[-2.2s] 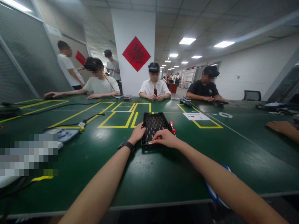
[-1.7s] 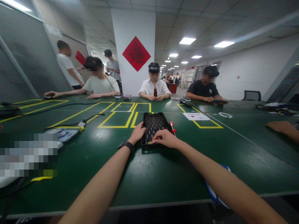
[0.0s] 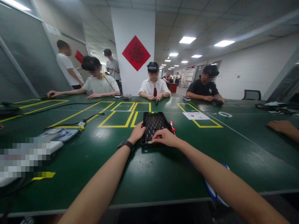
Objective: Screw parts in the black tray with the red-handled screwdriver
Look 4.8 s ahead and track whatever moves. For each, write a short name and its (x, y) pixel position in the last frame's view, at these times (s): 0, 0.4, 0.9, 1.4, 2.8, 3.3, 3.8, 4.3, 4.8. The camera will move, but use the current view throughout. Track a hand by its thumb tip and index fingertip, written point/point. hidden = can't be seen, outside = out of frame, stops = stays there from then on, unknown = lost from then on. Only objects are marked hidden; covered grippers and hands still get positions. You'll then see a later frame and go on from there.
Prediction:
small shiny metal bar: (151, 142) (151, 142) (151, 142) (151, 142) (157, 140) stops
right hand: (154, 142)/(153, 141) (154, 142)/(153, 141) (154, 143)/(153, 141) (154, 142)/(153, 141) (160, 125)/(159, 127) (157, 128)/(158, 128) (159, 132)/(159, 132) (157, 134)/(158, 135) (158, 137)/(158, 137)

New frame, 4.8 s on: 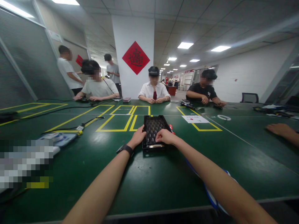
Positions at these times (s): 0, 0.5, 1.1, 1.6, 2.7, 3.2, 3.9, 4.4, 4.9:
red-handled screwdriver: (171, 129) (171, 129) (171, 129) hidden (158, 117) (159, 119) (159, 118) (158, 118) (157, 118)
left hand: (145, 133)/(144, 125) (144, 133)/(144, 125) (144, 133)/(144, 125) (145, 133)/(145, 125) (147, 128)/(151, 128) (154, 139)/(154, 140) (153, 136)/(154, 138) (153, 137)/(153, 140) (155, 140)/(153, 138)
right hand: (157, 141)/(156, 141) (150, 142)/(149, 144) (150, 144)/(150, 146) (163, 127)/(162, 128) (153, 126)/(152, 127) (155, 127)/(152, 127) (156, 129)/(154, 127) (156, 127)/(153, 126) (155, 129)/(155, 127)

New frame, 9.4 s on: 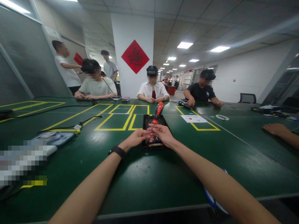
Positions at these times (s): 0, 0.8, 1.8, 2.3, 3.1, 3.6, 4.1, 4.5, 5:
red-handled screwdriver: (156, 117) (155, 117) (156, 118) (154, 118) (157, 118) (157, 117) (177, 117) (180, 119) (179, 119)
left hand: (151, 138)/(154, 138) (152, 138)/(154, 139) (152, 141)/(151, 138) (152, 140)/(152, 140) (151, 139)/(151, 137) (152, 138)/(152, 140) (147, 128)/(147, 126) (145, 130)/(147, 129) (145, 130)/(148, 130)
right hand: (154, 129)/(150, 125) (154, 129)/(150, 126) (153, 129)/(153, 126) (153, 129)/(149, 127) (155, 128)/(153, 126) (158, 123)/(155, 122) (172, 117)/(173, 122) (175, 120)/(175, 123) (175, 120)/(175, 123)

